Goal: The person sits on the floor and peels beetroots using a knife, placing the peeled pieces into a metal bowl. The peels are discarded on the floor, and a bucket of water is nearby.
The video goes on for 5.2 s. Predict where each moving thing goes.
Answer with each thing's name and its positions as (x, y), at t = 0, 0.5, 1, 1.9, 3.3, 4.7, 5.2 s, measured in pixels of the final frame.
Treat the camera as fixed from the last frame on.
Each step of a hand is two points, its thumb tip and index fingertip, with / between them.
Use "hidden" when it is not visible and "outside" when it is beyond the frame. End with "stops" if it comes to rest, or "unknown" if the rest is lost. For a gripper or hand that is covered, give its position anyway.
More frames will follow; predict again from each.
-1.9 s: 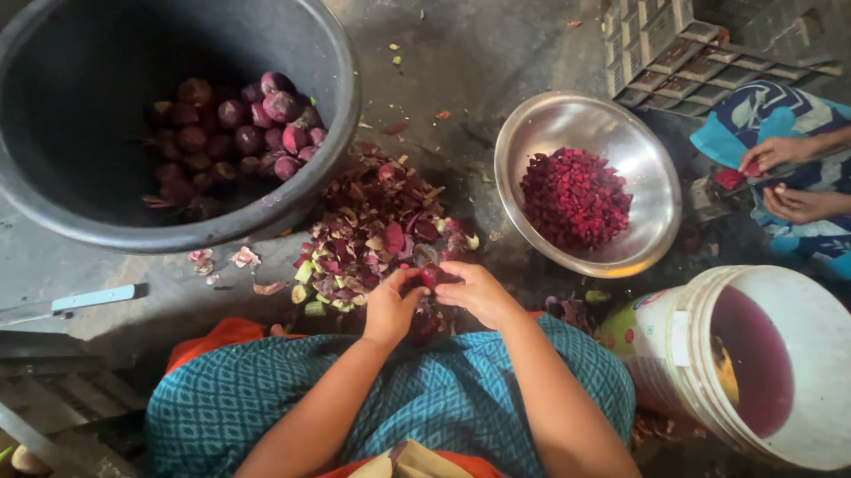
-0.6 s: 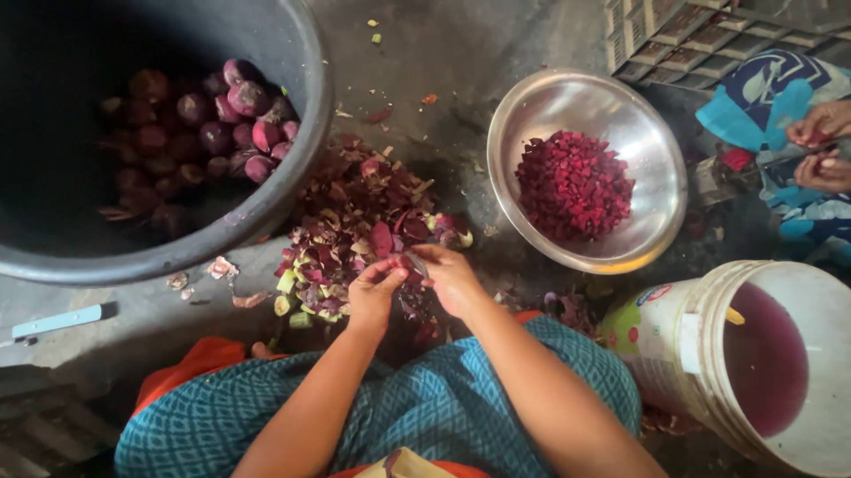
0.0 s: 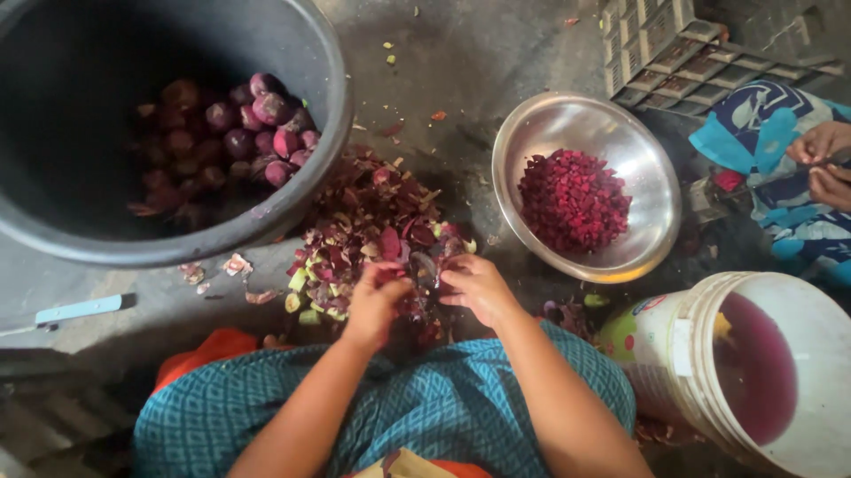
peeled beetroot piece: (394, 276) (421, 283) (404, 292) (441, 288) (416, 285) (403, 280) (412, 281)
left hand: (404, 280)/(398, 264) (420, 291)/(416, 277) (415, 294)/(406, 286) (407, 287)/(407, 279) (411, 294)/(410, 283) (406, 285)/(401, 278) (416, 288)/(412, 281)
right hand: (446, 271)/(444, 259) (435, 285)/(432, 271) (426, 288)/(424, 287) (448, 282)/(443, 266) (429, 296)/(432, 278) (421, 287)/(424, 269) (430, 295)/(431, 278)

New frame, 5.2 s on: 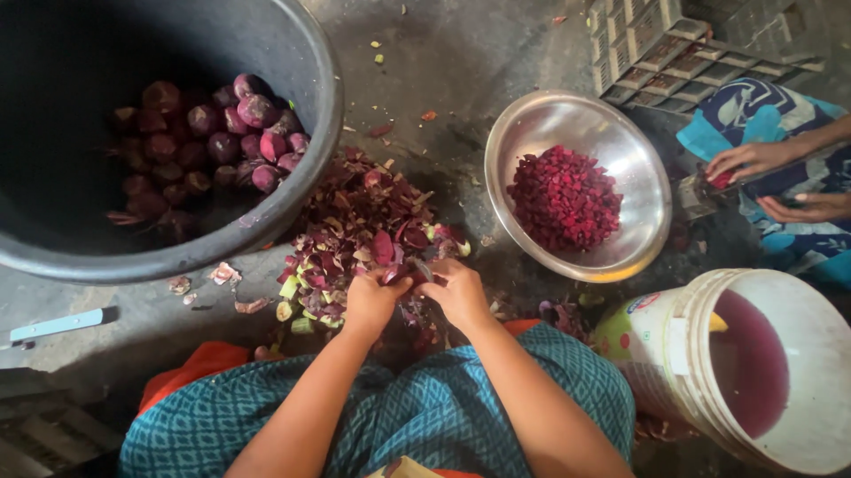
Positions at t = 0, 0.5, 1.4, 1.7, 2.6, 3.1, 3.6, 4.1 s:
peeled beetroot piece: (403, 275) (407, 280) (407, 280) (404, 278) (420, 290) (397, 302) (418, 285) (417, 287)
left hand: (407, 282)/(403, 275) (409, 285)/(409, 277) (404, 284)/(404, 276) (411, 283)/(409, 274) (421, 306)/(427, 289) (390, 287)/(406, 273) (414, 297)/(410, 283) (409, 290)/(409, 278)
right hand: (421, 289)/(422, 271) (422, 293)/(419, 271) (416, 294)/(415, 272) (420, 296)/(422, 273) (439, 291)/(434, 278) (541, 228)/(548, 208) (426, 293)/(426, 275) (434, 288)/(427, 278)

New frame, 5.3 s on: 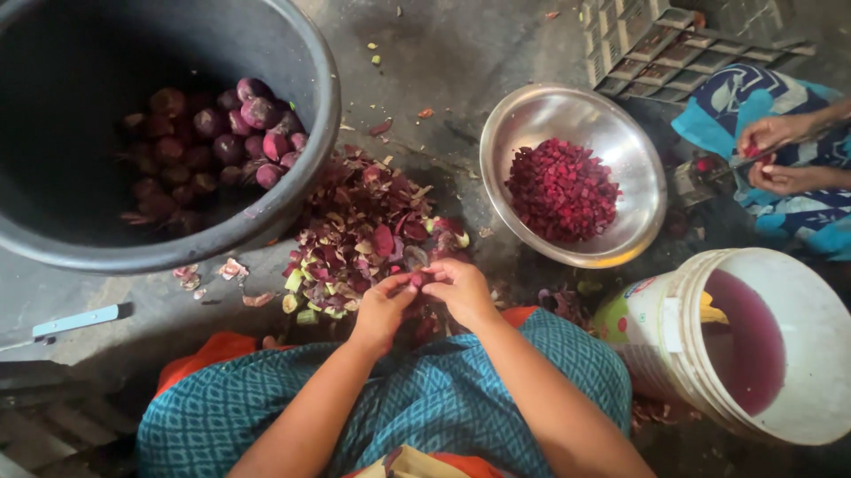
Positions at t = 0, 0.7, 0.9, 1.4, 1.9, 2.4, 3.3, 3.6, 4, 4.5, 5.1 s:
peeled beetroot piece: (419, 279) (419, 275) (413, 275) (397, 270) (401, 274) (413, 276) (400, 272) (415, 271) (420, 269) (405, 267) (415, 270)
left hand: (414, 287)/(418, 276) (411, 280)/(407, 268) (410, 277)/(404, 267) (401, 279)/(402, 270) (410, 280)/(411, 269) (411, 285)/(412, 274) (403, 284)/(398, 274) (405, 283)/(406, 272) (410, 277)/(410, 264) stops
right hand: (427, 288)/(424, 270) (424, 283)/(420, 268) (423, 281)/(424, 267) (416, 277)/(420, 263) (422, 280)/(422, 266) (420, 290)/(422, 273) (418, 277)/(419, 266) (420, 282)/(423, 266) (423, 280)/(421, 265) (424, 271)/(421, 258) (419, 281)/(417, 264)

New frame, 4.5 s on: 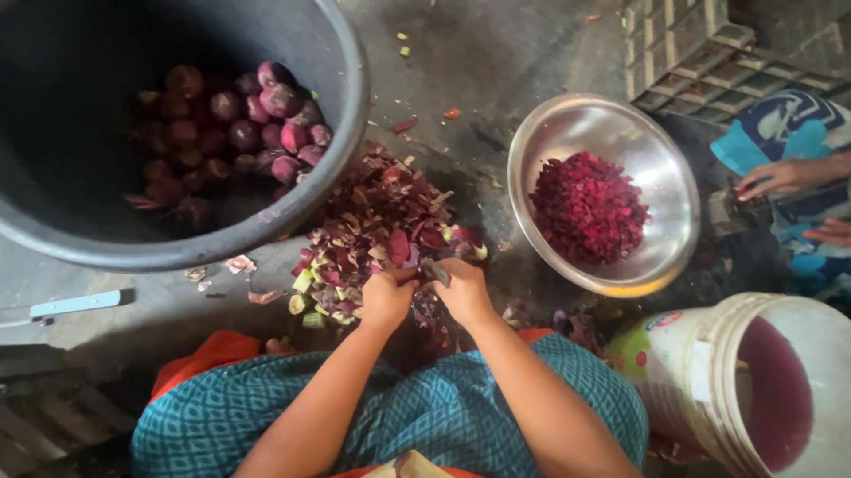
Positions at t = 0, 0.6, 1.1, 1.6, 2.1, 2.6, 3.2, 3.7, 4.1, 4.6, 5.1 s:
peeled beetroot piece: (414, 275) (424, 279) (413, 278) (432, 281) (415, 280) (440, 310) hidden hidden hidden hidden hidden
left hand: (416, 282)/(413, 271) (420, 284)/(418, 273) (419, 285)/(416, 277) (421, 283)/(421, 276) (415, 283)/(414, 278) (423, 320)/(435, 300) (440, 351)/(420, 319) (427, 316)/(414, 293) (428, 301)/(422, 277) (433, 307)/(424, 280) (425, 295)/(420, 276)
right hand: (432, 281)/(431, 267) (427, 291)/(427, 273) (430, 288)/(431, 268) (428, 293)/(429, 275) (427, 288)/(430, 274) (445, 315)/(442, 308) (596, 232)/(605, 218) (444, 307)/(437, 295) (439, 295)/(439, 277) (443, 298)/(440, 277) (439, 293)/(435, 272)

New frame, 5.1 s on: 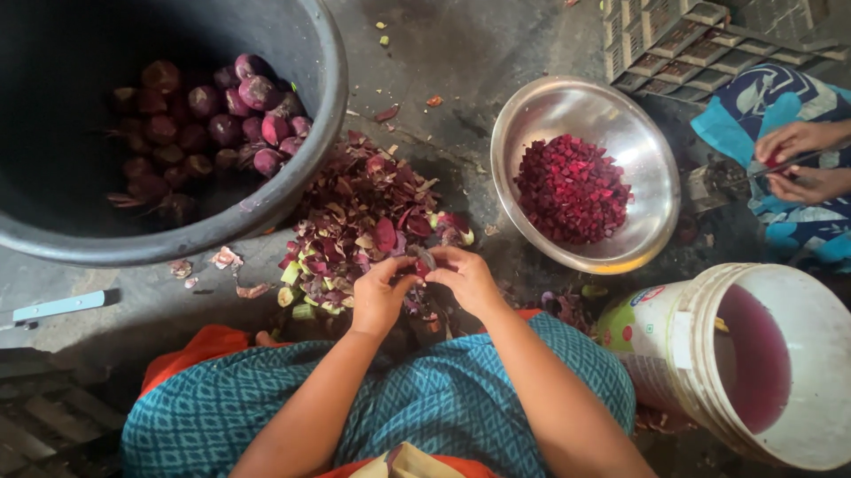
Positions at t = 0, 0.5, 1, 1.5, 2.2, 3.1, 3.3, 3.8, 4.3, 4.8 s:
peeled beetroot chunk: (419, 268) (407, 265) (406, 255) (400, 255) (416, 267) (402, 269) (410, 244) (412, 278) (412, 272) (407, 265)
left hand: (416, 279)/(410, 260) (408, 270)/(405, 261) (403, 250)/(402, 240) (407, 257)/(406, 250) (412, 279)/(408, 264) (412, 273)/(408, 266) (404, 253)/(400, 246) (413, 283)/(413, 276) (409, 287)/(406, 269) (405, 272)/(401, 257)
right hand: (430, 277)/(425, 256) (420, 262)/(415, 251) (424, 251)/(419, 242) (420, 260)/(415, 255) (422, 280)/(420, 263) (420, 268)/(417, 262) (429, 249)/(425, 240) (427, 284)/(418, 269) (423, 283)/(420, 262) (417, 274)/(420, 256)

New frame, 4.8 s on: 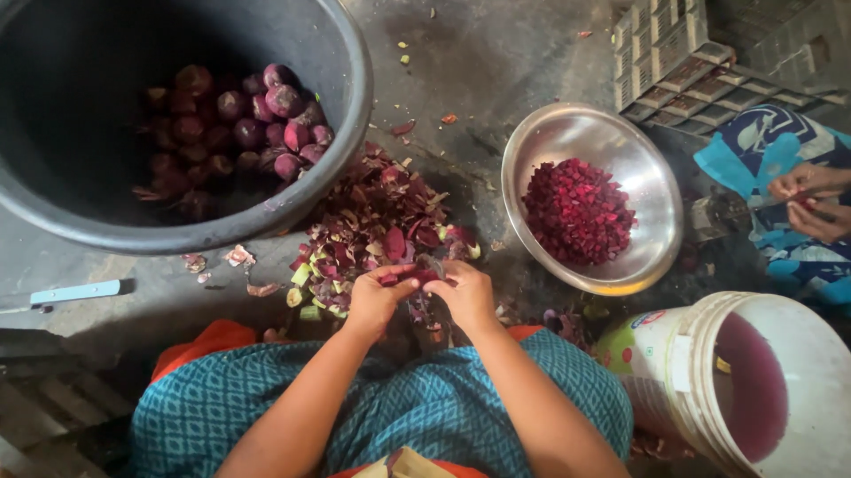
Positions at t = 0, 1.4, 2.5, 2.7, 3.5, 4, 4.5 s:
peeled beetroot chunk: (418, 276) (402, 273) (405, 273) (418, 278) (409, 279) (413, 295) (409, 289)
left hand: (415, 283)/(412, 268) (414, 279)/(408, 268) (414, 280)/(411, 271) (422, 284)/(421, 270) (416, 284)/(413, 277) (427, 304)/(431, 287) (402, 274)/(422, 263)
right hand: (427, 286)/(431, 268) (424, 281)/(427, 264) (425, 286)/(428, 266) (430, 294)/(430, 272) (423, 290)/(429, 269) (469, 292)/(469, 283) (455, 288)/(454, 273)

